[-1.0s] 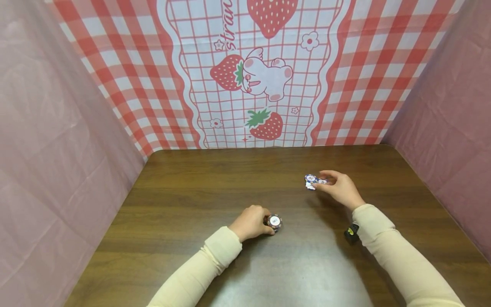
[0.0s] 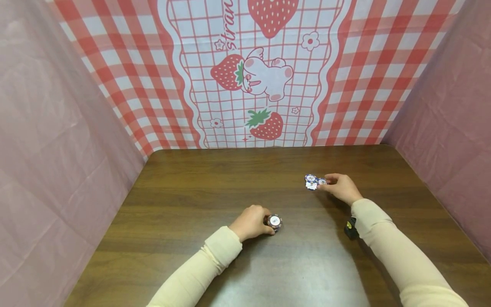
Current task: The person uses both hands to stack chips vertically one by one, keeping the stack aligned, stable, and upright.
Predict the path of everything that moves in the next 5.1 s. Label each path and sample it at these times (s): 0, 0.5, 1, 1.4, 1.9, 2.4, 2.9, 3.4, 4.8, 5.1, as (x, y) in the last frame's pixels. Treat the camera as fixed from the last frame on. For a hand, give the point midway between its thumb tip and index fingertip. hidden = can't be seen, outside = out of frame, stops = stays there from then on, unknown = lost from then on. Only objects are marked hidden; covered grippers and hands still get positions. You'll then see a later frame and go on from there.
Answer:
blue and white poker chip: (322, 182) (322, 182) (322, 182) (322, 182) (322, 182) (321, 183) (322, 182) (320, 178) (287, 197) (281, 208)
right hand: (325, 182) (323, 184) (323, 184) (324, 183) (325, 181) (326, 183) (327, 183) (326, 180) (293, 198) (287, 209)

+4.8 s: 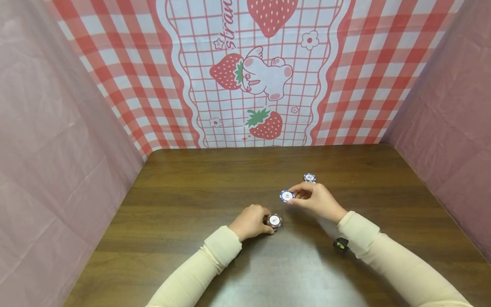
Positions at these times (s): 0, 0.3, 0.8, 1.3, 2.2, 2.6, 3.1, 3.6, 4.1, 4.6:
blue and white poker chip: (286, 196) (281, 207) (277, 218) stops
right hand: (293, 197) (287, 208) (283, 218) (281, 220) (281, 221) (283, 212) (294, 186) (308, 172) (312, 173) (313, 177)

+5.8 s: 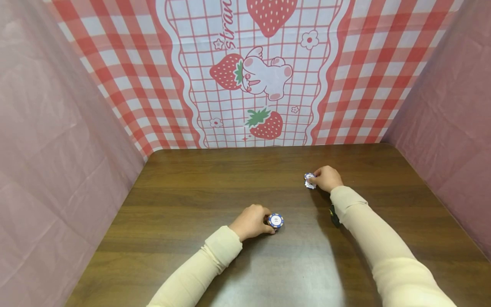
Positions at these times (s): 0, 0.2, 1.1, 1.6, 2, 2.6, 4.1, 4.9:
blue and white poker chip: (310, 177) (310, 177) (294, 179) (286, 188) (282, 200) (277, 214) (274, 220) (274, 220)
right hand: (315, 179) (315, 179) (300, 180) (293, 190) (288, 201) (283, 215) (279, 221) (282, 212)

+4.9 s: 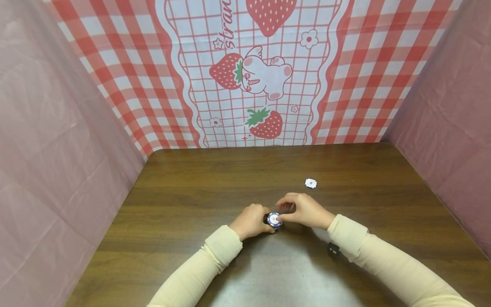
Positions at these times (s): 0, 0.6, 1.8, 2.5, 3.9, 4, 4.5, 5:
white poker chip: (311, 183) (311, 183) (311, 183) (311, 182) (310, 183) (309, 182) (305, 179) (300, 182)
right hand: (282, 212) (299, 182) (315, 179) (314, 183) (314, 184) (314, 183) (311, 181) (305, 184)

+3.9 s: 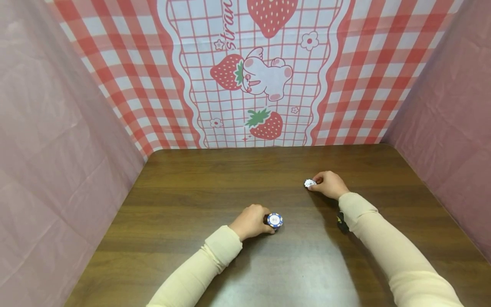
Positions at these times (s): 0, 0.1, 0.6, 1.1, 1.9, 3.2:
white poker chip: (310, 183) (309, 182) (305, 180) (300, 183) (286, 201) (275, 219)
right hand: (314, 185) (314, 184) (311, 181) (305, 185) (291, 203) (280, 219)

